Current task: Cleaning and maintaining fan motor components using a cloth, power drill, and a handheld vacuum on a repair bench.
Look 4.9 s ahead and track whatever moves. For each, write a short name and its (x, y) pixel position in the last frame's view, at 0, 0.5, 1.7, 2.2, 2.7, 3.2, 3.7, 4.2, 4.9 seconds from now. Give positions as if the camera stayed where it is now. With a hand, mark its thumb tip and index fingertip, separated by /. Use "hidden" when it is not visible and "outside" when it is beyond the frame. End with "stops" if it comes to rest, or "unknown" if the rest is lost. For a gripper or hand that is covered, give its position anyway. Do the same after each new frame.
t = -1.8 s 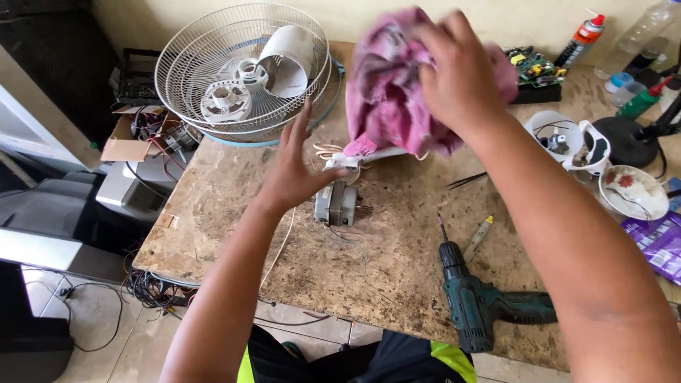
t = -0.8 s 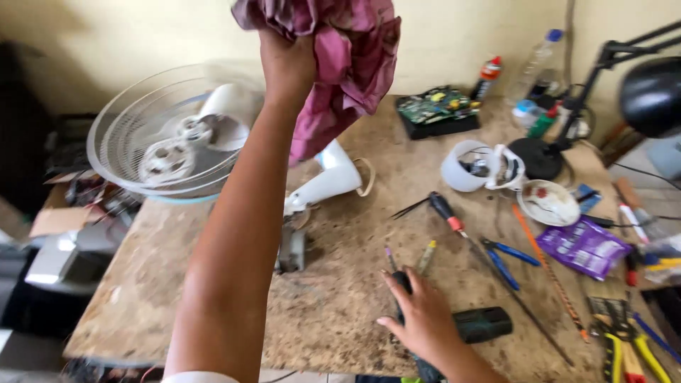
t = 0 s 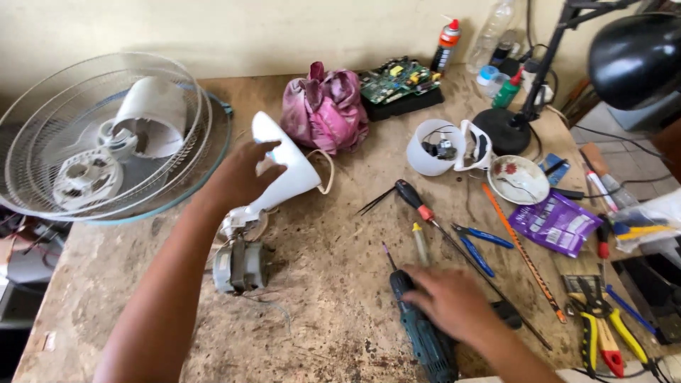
pink cloth: (325, 110) (325, 110) (323, 111) (344, 192) (351, 192) (356, 190) (337, 200) (334, 206) (319, 221)
fan motor with white stand: (250, 218) (228, 225) (256, 221) (236, 210) (238, 217) (238, 220) (239, 207) (251, 204) (245, 219)
left hand: (285, 168)/(279, 144) (269, 285)/(245, 247) (269, 236)/(253, 212) (253, 218)/(233, 207) (251, 242)/(237, 241) (236, 247)/(237, 242) (230, 251)/(233, 245) (233, 246)/(227, 244) (203, 277)/(191, 260)
right hand: (400, 295)/(398, 269) (381, 212)/(374, 200) (359, 122)/(359, 121) (282, 240)/(285, 242) (283, 244)/(284, 224) (286, 214)/(281, 208) (219, 254)/(225, 237) (261, 246)/(254, 240) (344, 202)/(329, 166)

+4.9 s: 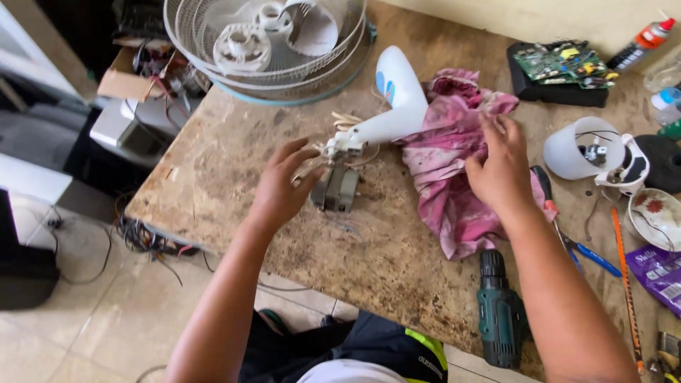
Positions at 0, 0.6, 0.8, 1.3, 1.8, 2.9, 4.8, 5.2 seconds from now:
pink cloth: (452, 165) (399, 331) hidden hidden hidden hidden (527, 141) (505, 149)
long black vacuum nozzle: hidden outside outside outside hidden outside (463, 313) (507, 250)
left hand: (324, 171)/(319, 152) outside outside outside outside outside (541, 200)/(549, 179) (343, 232)/(335, 182)
right hand: (477, 159)/(480, 116) (247, 306)/(234, 290) outside/(157, 381) outside outside outside outside outside

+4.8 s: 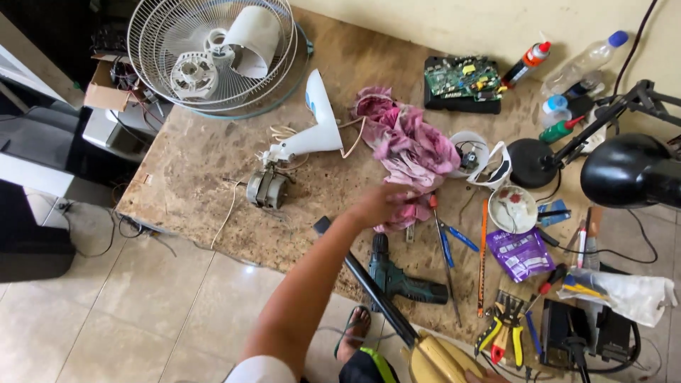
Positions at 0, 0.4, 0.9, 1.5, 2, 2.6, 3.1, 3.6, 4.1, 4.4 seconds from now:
fan motor with white stand: (287, 149) (276, 148) (271, 152) (265, 158) (266, 157) (267, 152) (267, 153) (269, 154) stops
gold handheld vacuum: (447, 364) (440, 350) outside outside (421, 362) outside outside (375, 359) (346, 344) (323, 329)
long black vacuum nozzle: (362, 277) (334, 245) (298, 261) (282, 266) (334, 248) (278, 263) (289, 265) (261, 250) (236, 231) (215, 220)
left hand: (397, 203)/(406, 187) (267, 223)/(259, 187) (271, 224)/(260, 194) (255, 222)/(257, 185) (263, 220)/(254, 185) (259, 216)/(257, 185) (269, 206)/(260, 177) (260, 213)/(241, 177) (227, 201)/(239, 180) (222, 191)/(237, 190)
right hand: outside/(462, 371) (484, 376)/(467, 337) outside outside/(444, 376) (440, 370)/(452, 337) outside/(456, 365) outside/(466, 363) (394, 380)/(399, 343) (370, 359)/(380, 324) (350, 354)/(361, 320)

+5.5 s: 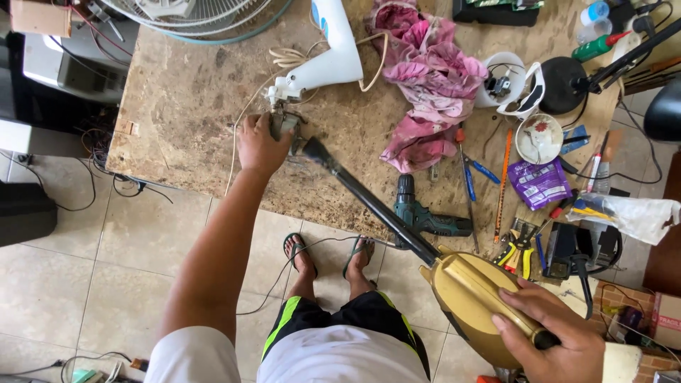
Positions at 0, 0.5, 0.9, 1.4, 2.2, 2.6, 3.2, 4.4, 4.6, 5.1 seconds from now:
fan motor with white stand: (289, 87) (298, 85) (308, 77) (312, 78) (314, 69) (276, 135) (231, 160) (223, 158) (231, 157) (236, 153)
gold handheld vacuum: (484, 306) (471, 258) (489, 250) (494, 259) (517, 297) (528, 302) (548, 313) (440, 316) (434, 320) (428, 319)
long black vacuum nozzle: (367, 197) (364, 155) (392, 130) (387, 148) (409, 203) (396, 187) (397, 225) (318, 199) (316, 205) (311, 201)
left hand: (290, 128)/(266, 115) (282, 87)/(278, 83) (323, 80)/(296, 66) (308, 98)/(301, 69) (322, 100)/(317, 70) (299, 123)/(267, 107) (232, 156)/(240, 143) (269, 167)/(270, 167) (260, 143)/(262, 129) (255, 127)/(258, 121)
right hand: (500, 315)/(509, 289) (485, 266)/(492, 241) (506, 258)/(524, 233) (506, 279)/(516, 253) (536, 312)/(543, 285) (564, 327)/(560, 286) (612, 337)/(595, 313) (461, 329)/(469, 295) (454, 334)/(464, 300) (442, 333)/(454, 301)

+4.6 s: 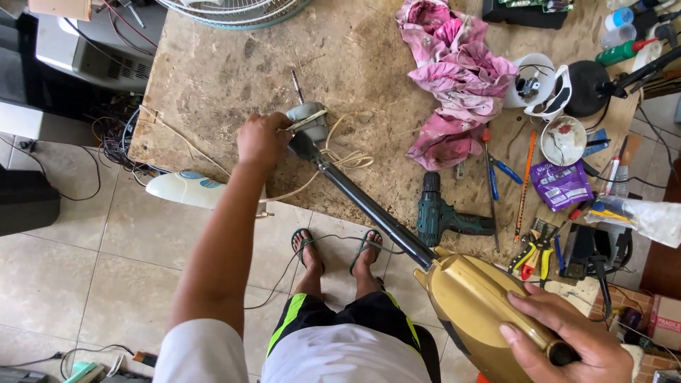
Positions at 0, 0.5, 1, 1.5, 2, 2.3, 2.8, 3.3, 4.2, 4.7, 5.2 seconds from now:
fan motor with white stand: (257, 147) (261, 143) (255, 143) (256, 141) (269, 138) (276, 138) (272, 141) (271, 141) (268, 139) (256, 137) (255, 142)
gold handheld vacuum: (484, 314) (477, 313) (480, 319) (482, 338) (469, 339) (458, 341) (469, 341) (466, 342) (504, 316) (518, 300) (536, 298)
long black vacuum nozzle: (359, 197) (353, 193) (359, 189) (364, 207) (373, 212) (360, 216) (369, 215) (365, 218) (377, 193) (393, 182) (406, 184)
left hand: (287, 134)/(288, 120) (281, 118)/(284, 111) (294, 115)/(290, 111) (310, 123)/(298, 94) (297, 82)/(288, 85) (302, 85)/(292, 87) (299, 86)/(293, 84) (299, 86)/(291, 83) (307, 94)/(296, 91) (319, 111)/(309, 90) (323, 143)/(326, 103)
right hand: (506, 327)/(516, 294) (493, 326)/(504, 295) (493, 331)/(509, 299) (497, 351)/(506, 323) (483, 360)/(487, 329) (479, 368)/(477, 336) (493, 374)/(490, 341) (492, 378)/(488, 342) (531, 343)/(538, 303) (531, 335)/(537, 301) (547, 328)/(553, 294)

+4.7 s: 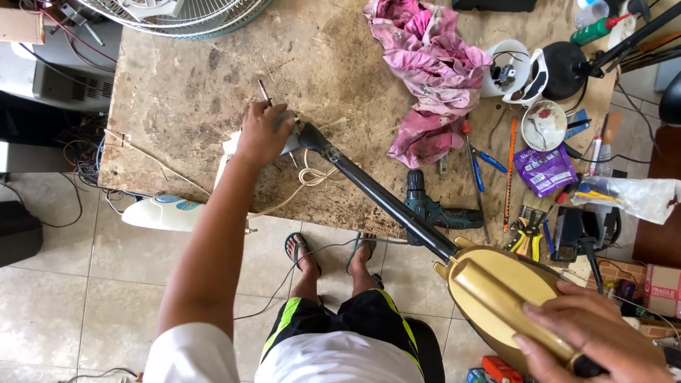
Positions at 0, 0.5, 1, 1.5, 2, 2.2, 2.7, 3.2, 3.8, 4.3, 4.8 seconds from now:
fan motor with white stand: (231, 154) (231, 160) (237, 158) (237, 158) (237, 158) (237, 158) (237, 158) (232, 158) (228, 161) (223, 174) (224, 175)
gold handheld vacuum: (509, 303) (525, 301) (512, 298) (522, 304) (497, 304) (487, 297) (399, 193) (373, 157) (343, 114) (316, 114) (345, 119)
long black vacuum nozzle: (375, 189) (391, 193) (383, 182) (401, 170) (376, 119) (382, 131) (379, 95) stops
left hand: (293, 122)/(281, 101) (302, 153)/(300, 113) (347, 141)/(335, 157) (370, 114)/(377, 126) (384, 107)/(371, 101) (384, 119)/(373, 109) (308, 165)/(302, 152) (291, 148)/(273, 111) (274, 99)/(273, 99) (285, 124)/(281, 117) (280, 113)/(274, 114)
right hand: (524, 338)/(527, 304) (539, 331)/(542, 297) (527, 315)/(546, 281) (530, 332)/(546, 313) (516, 316)/(529, 288) (503, 302)/(515, 278) (401, 186)/(409, 165) (370, 149)/(374, 127) (327, 92)/(322, 72) (297, 97)/(290, 78) (326, 103)/(322, 90)

